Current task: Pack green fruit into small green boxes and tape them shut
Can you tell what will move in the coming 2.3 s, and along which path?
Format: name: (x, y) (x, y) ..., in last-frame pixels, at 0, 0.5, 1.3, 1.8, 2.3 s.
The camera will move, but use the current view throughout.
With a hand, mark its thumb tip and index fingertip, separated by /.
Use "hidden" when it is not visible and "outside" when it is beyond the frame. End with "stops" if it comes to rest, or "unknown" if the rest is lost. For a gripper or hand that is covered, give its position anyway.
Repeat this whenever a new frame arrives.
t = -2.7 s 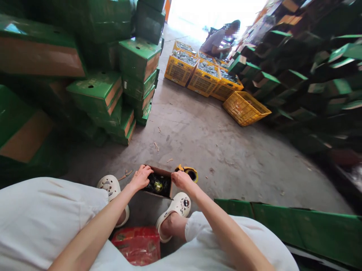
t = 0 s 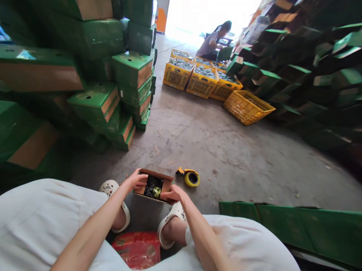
small green cardboard box: (153, 186) (153, 185) (154, 186) (154, 194) (151, 195)
left hand: (148, 175)/(144, 170) (151, 171)/(145, 172) (144, 186)/(142, 170) (144, 188)/(144, 173) (147, 190)/(149, 177)
right hand: (161, 194)/(167, 198) (158, 198)/(164, 199) (163, 188)/(169, 183) (161, 192)/(159, 187) (147, 216)/(158, 185)

